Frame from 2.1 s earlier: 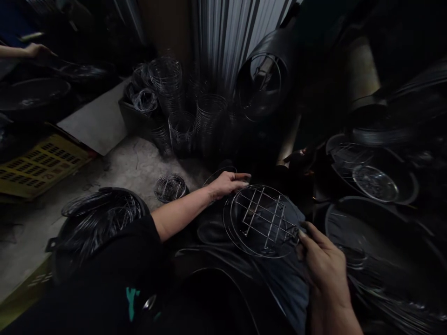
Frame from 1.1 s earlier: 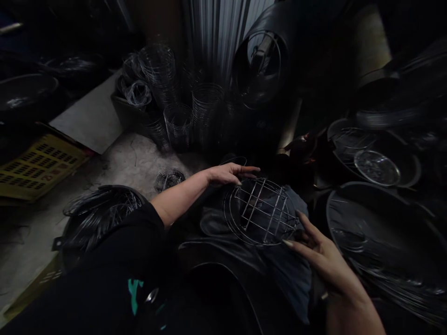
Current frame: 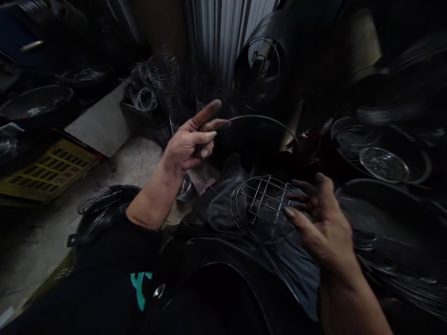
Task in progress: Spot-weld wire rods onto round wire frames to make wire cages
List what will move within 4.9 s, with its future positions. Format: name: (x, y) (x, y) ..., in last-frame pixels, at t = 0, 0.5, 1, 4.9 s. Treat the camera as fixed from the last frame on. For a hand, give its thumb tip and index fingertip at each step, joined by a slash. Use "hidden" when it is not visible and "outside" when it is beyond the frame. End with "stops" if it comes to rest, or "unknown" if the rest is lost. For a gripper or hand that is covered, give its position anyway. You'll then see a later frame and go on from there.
thin wire ring: (251, 167) (267, 210) (266, 209) hidden
left hand: (213, 138)/(220, 109) (250, 171)/(253, 163) (252, 182)/(258, 164) (124, 212)/(121, 210)

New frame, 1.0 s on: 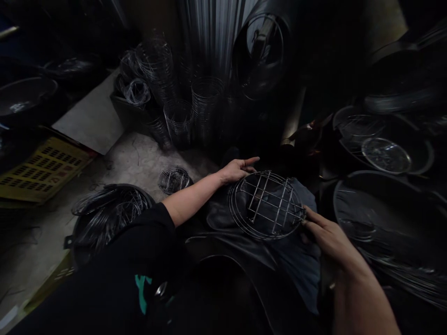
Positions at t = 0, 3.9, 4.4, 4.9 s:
round wire cage frame: (269, 205) hidden hidden (252, 216)
thin wire ring: hidden hidden (133, 221) (185, 201)
left hand: (252, 178)/(258, 159) (120, 212)/(117, 210) (123, 215)/(118, 215) (193, 208)/(197, 182)

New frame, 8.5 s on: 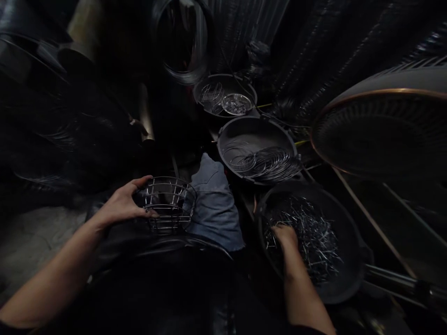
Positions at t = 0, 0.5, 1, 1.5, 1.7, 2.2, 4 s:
round wire cage frame: (168, 205) (166, 205) (165, 207) (160, 204) (139, 189) (144, 178) (140, 136)
bunch of short wire rods: (277, 229) (280, 227) (270, 236) (222, 180) (204, 179) (145, 189) hidden
left hand: (158, 210)/(151, 176) (156, 213)/(148, 180) (155, 216)/(148, 183) (148, 221)/(140, 181) (136, 208)/(118, 169) (146, 195)/(130, 161) (138, 144)/(117, 120)
right hand: (274, 220)/(275, 225) (279, 218)/(279, 221) (272, 231)/(271, 232) (223, 187)/(229, 179) (202, 182)/(209, 173) (148, 188)/(146, 183) unknown

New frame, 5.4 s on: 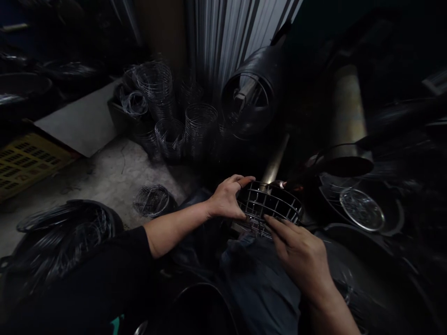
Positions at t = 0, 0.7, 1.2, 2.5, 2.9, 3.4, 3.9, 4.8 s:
round wire cage frame: (270, 210) (273, 193) (274, 185) (263, 214) (271, 200) (274, 194) (271, 183) (254, 217)
bunch of short wire rods: (263, 221) (273, 195) (281, 214) (259, 225) (269, 207) (272, 194) (280, 221) (253, 230)
left hand: (253, 219)/(257, 180) (259, 198)/(259, 163) (261, 193)/(256, 155) (248, 222)/(252, 183) (257, 208)/(259, 172) (259, 197)/(260, 164) (256, 200)/(247, 155) (238, 228)/(247, 187)
right hand: (275, 225)/(266, 217) (280, 198)/(274, 192) (284, 222)/(284, 207) (269, 231)/(260, 221) (277, 212)/(270, 205) (282, 199)/(279, 191) (267, 227)/(276, 208) (259, 237)/(254, 222)

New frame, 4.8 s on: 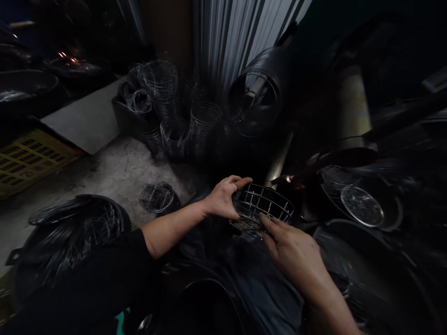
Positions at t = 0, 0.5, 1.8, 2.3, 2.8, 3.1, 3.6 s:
round wire cage frame: (262, 209) (277, 197) (276, 179) (252, 207) (262, 212) (269, 206) (280, 192)
bunch of short wire rods: (261, 221) (274, 206) (276, 214) (254, 240) (259, 226) (263, 219) (276, 199)
left hand: (246, 220)/(254, 181) (256, 206)/(265, 168) (258, 193)/(247, 159) (244, 223)/(246, 178) (254, 230)/(256, 185) (262, 224)/(262, 179) (272, 205)/(269, 165)
right hand: (267, 227)/(261, 215) (282, 209)/(275, 202) (274, 222)/(275, 205) (258, 253)/(249, 237) (262, 231)/(257, 219) (269, 224)/(263, 213) (283, 203)/(275, 196)

